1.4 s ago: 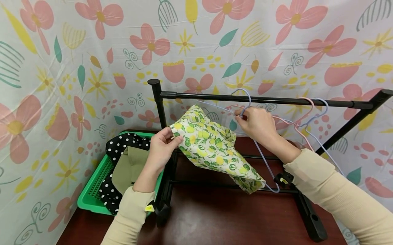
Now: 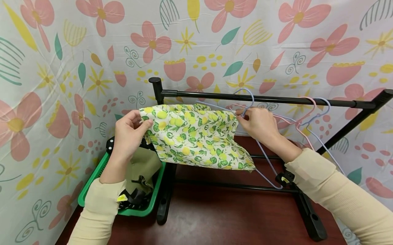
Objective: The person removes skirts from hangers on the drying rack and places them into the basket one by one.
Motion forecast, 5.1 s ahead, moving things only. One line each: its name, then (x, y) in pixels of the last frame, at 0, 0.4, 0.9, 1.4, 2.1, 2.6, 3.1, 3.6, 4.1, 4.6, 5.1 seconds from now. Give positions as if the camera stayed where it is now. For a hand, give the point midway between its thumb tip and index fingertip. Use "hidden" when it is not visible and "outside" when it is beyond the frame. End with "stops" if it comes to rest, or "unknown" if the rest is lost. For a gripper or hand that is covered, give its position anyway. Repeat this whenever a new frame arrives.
lemon-print skirt: (195, 137) (191, 134) (174, 137) (131, 157) (118, 144) (116, 135) (121, 132) (126, 140) (130, 145) (136, 144) (135, 148)
blue wire hanger: (244, 129) (245, 130) (246, 131) (250, 132) (256, 133) (261, 135) (261, 135) (264, 136) stops
left hand: (158, 118) (149, 114) (139, 109) (111, 107) (79, 96) (75, 85) (98, 95) (111, 117) (118, 138) (138, 160) (148, 169)
right hand: (249, 121) (250, 121) (253, 122) (257, 121) (263, 121) (264, 122) (263, 120) (272, 123) (275, 125) (274, 125) (272, 126)

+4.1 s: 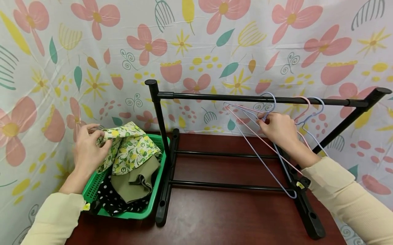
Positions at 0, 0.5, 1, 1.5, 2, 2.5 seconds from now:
left hand: (115, 140) (136, 162) (145, 171) (147, 163) (151, 165) (152, 165)

